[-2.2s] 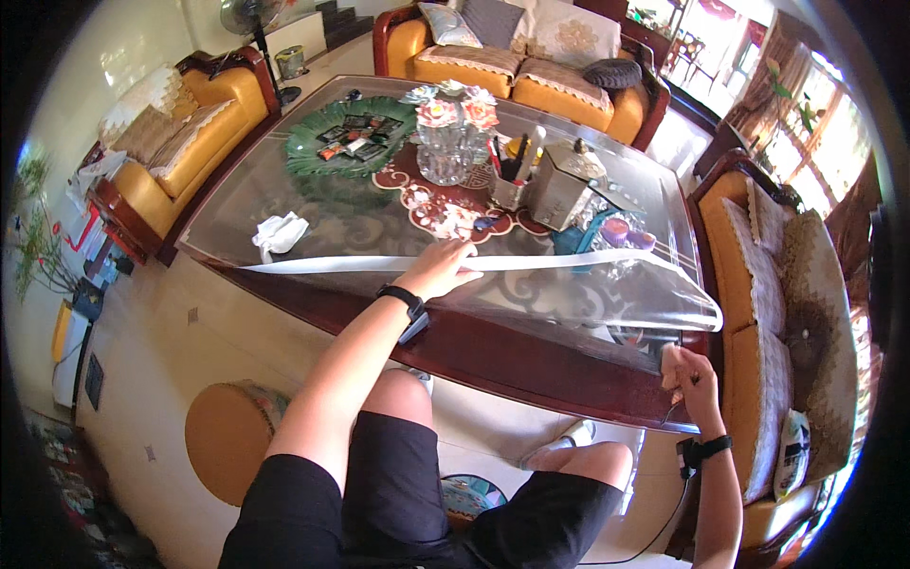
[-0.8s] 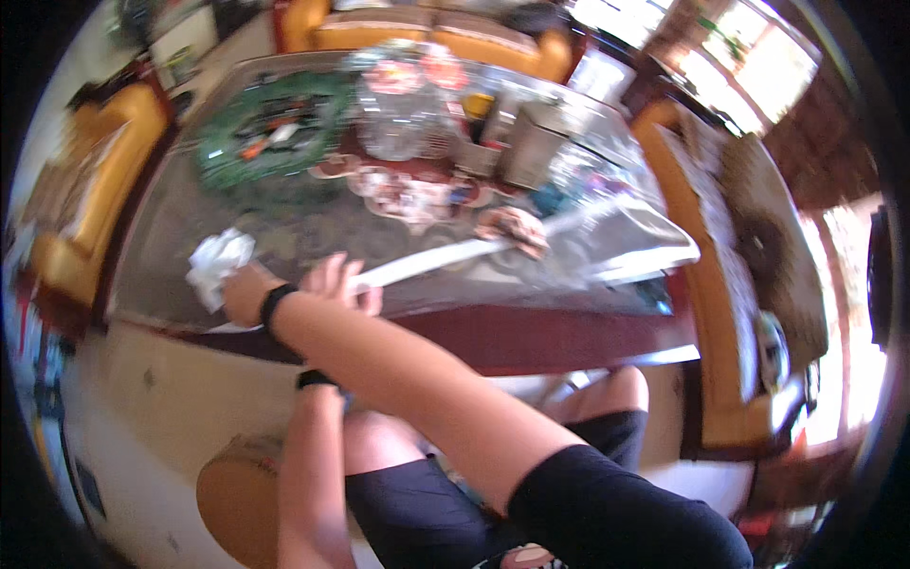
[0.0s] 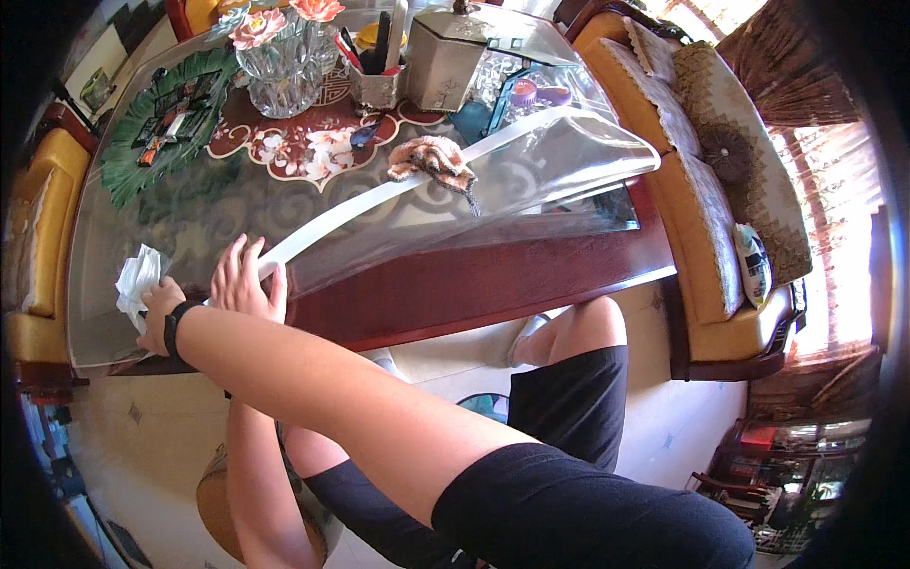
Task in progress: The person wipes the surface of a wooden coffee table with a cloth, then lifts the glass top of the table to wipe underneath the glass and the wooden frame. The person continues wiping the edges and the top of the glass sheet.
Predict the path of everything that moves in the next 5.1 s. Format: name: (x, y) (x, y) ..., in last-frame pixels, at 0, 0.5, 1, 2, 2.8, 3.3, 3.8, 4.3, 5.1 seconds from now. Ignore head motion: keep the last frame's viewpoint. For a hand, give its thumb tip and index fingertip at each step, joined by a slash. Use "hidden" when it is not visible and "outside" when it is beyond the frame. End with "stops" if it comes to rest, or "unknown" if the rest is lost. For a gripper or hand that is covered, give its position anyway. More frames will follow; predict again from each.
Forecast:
white paper tissue: (139, 282) (140, 303) (529, 271) (500, 251) (457, 268) (463, 264) (524, 252) (578, 243) (646, 230)
clear plastic table cover: (419, 211) (415, 216) (418, 213) (410, 213) (413, 207) (408, 207) (402, 215) (388, 217) (380, 218)
left hand: (274, 265)/(258, 239) (280, 266)/(259, 239) (277, 261)/(260, 237) (272, 262)/(255, 239) (256, 264)/(248, 238) (250, 265)/(245, 239) (240, 267)/(238, 240) (234, 267)/(232, 241) (226, 270)/(222, 243)
right hand: (141, 344)/(154, 318) (142, 331)/(153, 315) (557, 247)/(533, 219) (514, 308)/(500, 274) (440, 327)/(434, 282) (451, 324)/(450, 278) (502, 308)/(513, 262) (566, 287)/(569, 250) (643, 267)/(644, 240)

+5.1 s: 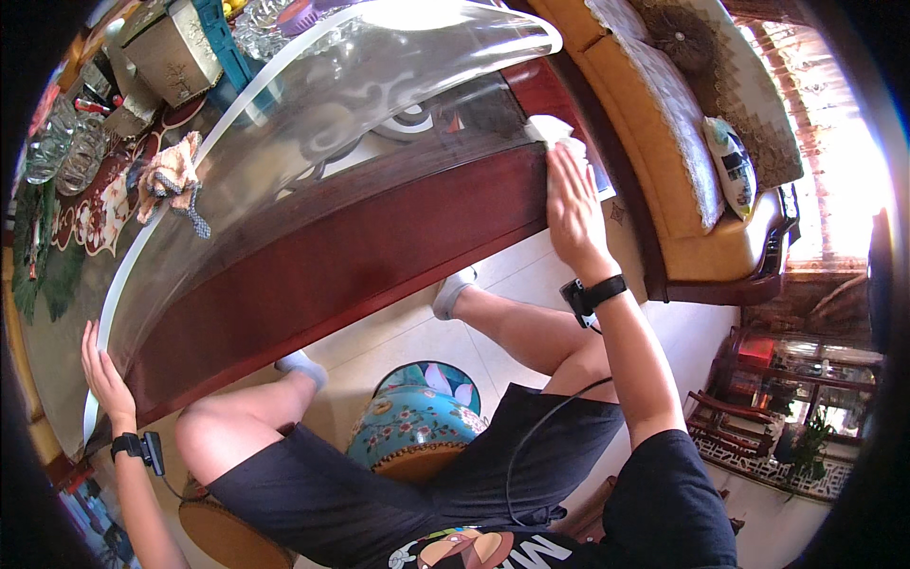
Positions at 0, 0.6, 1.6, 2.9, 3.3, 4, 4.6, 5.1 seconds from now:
white paper tissue: (556, 139) (595, 140) (619, 176) (332, 240) (546, 176) (551, 167) (606, 142) (585, 142)
clear plastic table cover: (220, 220) (220, 213) (229, 202) (252, 189) (238, 186) (218, 191) (226, 200) (233, 195)
right hand: (561, 194)/(557, 154) (595, 183)/(604, 169) (595, 196)/(598, 192) (345, 306)/(344, 290) (532, 220)/(529, 206) (533, 192)/(543, 194) (595, 150)/(603, 145) (578, 158)/(571, 166)

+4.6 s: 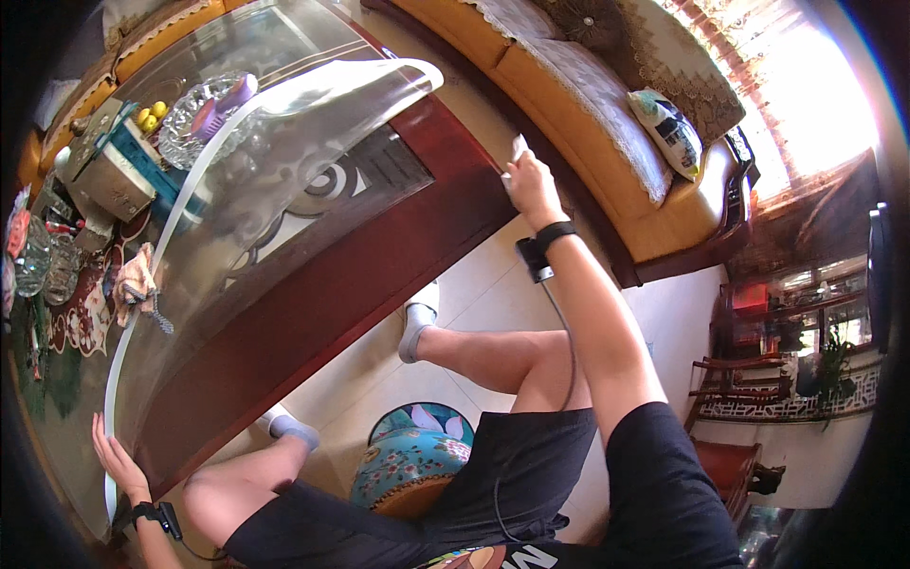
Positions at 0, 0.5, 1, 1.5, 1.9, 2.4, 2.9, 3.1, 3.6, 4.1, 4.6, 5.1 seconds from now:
white paper tissue: (518, 154) (487, 163) (409, 183) (368, 223) (215, 344) (221, 323) (427, 179) (455, 174) (280, 261) (383, 176) (484, 160) (505, 168)
clear plastic table cover: (192, 292) (196, 287) (192, 289) (203, 308) (202, 304) (200, 299) (199, 292) (200, 295) (210, 287) (208, 292) stops
right hand: (508, 165)/(516, 158) (483, 182)/(481, 191) (407, 223)/(401, 183) (356, 268)/(350, 255) (208, 401)/(206, 390) (214, 361)/(209, 345) (416, 171)/(426, 169) (450, 166)/(459, 160) (288, 316)/(282, 313) (387, 193)/(373, 181) (493, 166)/(492, 151) (504, 187)/(505, 160)

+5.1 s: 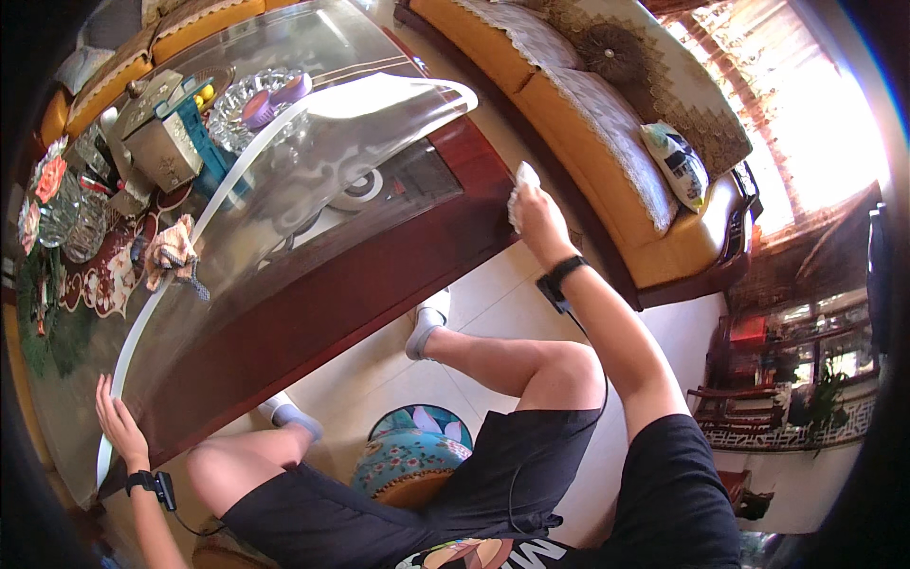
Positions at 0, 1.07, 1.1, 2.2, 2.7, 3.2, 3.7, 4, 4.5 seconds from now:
white paper tissue: (522, 188) (529, 201) (525, 201) (509, 186) (480, 182) (455, 122) (443, 159) (496, 179) (467, 128)
clear plastic table cover: (225, 277) hidden hidden (243, 289) (240, 293) (233, 295) stops
right hand: (519, 205)/(522, 181) (532, 192)/(545, 174) (529, 195)/(541, 175) (512, 175)/(526, 175) (483, 194)/(492, 191) (448, 119)/(457, 124) (440, 164)/(452, 173) (489, 181)/(500, 190) (458, 127)/(469, 134)

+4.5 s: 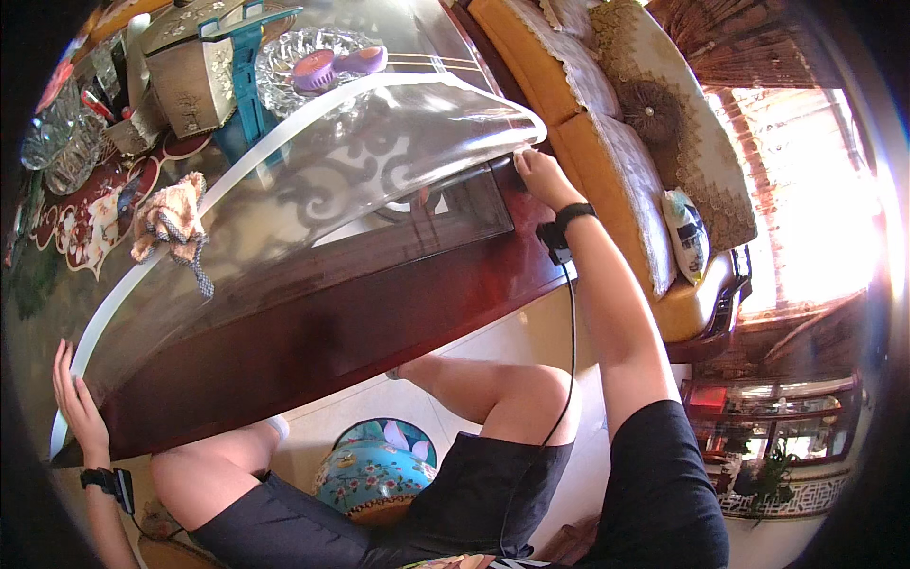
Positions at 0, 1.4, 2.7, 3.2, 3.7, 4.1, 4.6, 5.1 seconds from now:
white paper tissue: (520, 155) (246, 305) (501, 178) (542, 200) (324, 263) (271, 296) (497, 245) (479, 247)
clear plastic table cover: (227, 259) (223, 248) (219, 254) (221, 250) (216, 243) (227, 234) stops
left hand: (75, 374)/(66, 347) (76, 365)/(69, 338) (75, 365)/(69, 339) (74, 364)/(68, 337) (82, 360)/(70, 333) (173, 328)/(149, 269) (251, 380)/(221, 279) unknown
right hand: (514, 152)/(520, 161) (236, 374)/(219, 324) (466, 197)/(488, 166) (501, 214)/(522, 190) (289, 348)/(306, 276) (254, 384)/(263, 317) (448, 286)/(477, 242) (424, 292)/(461, 247)

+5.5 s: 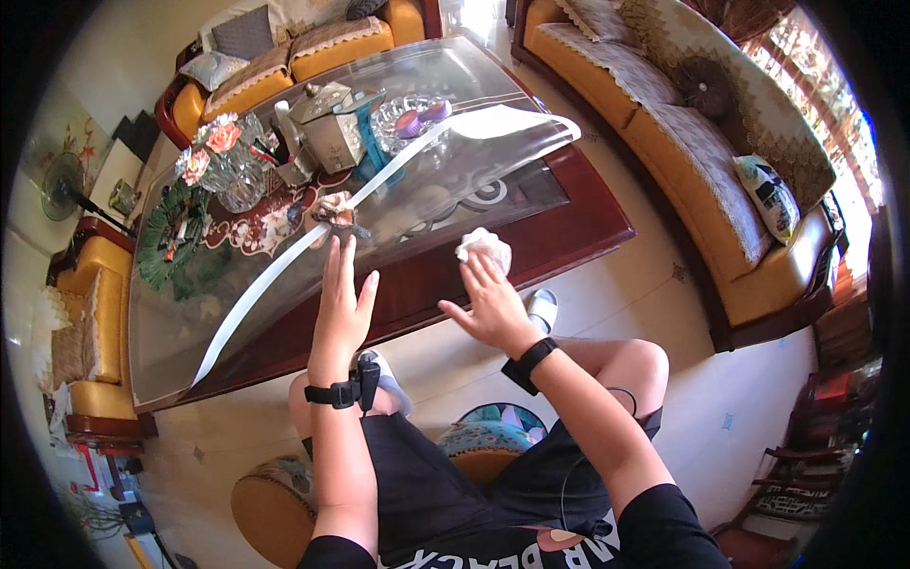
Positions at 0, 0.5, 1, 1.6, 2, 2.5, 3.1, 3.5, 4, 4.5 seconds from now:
white paper tissue: (483, 250) (428, 271) (586, 225) (387, 273) (352, 294) (589, 231) (588, 216) (471, 227) (594, 217) (574, 234)
left hand: (377, 278)/(353, 238) (367, 298)/(360, 281) (375, 316)/(337, 293) (317, 313)/(316, 301) (311, 321)/(302, 308) (388, 302)/(344, 282) (465, 309)/(457, 276) (466, 348)/(467, 332) (437, 310)/(407, 275) (428, 281)/(413, 247)
right hand: (443, 306)/(468, 262) (412, 327)/(419, 289) (559, 244)/(567, 226) (368, 320)/(377, 285) (341, 351)/(348, 312) (561, 259)/(576, 236) (571, 232)/(579, 210) (452, 264)/(461, 231) (579, 236)/(596, 209) (543, 269)/(560, 241)

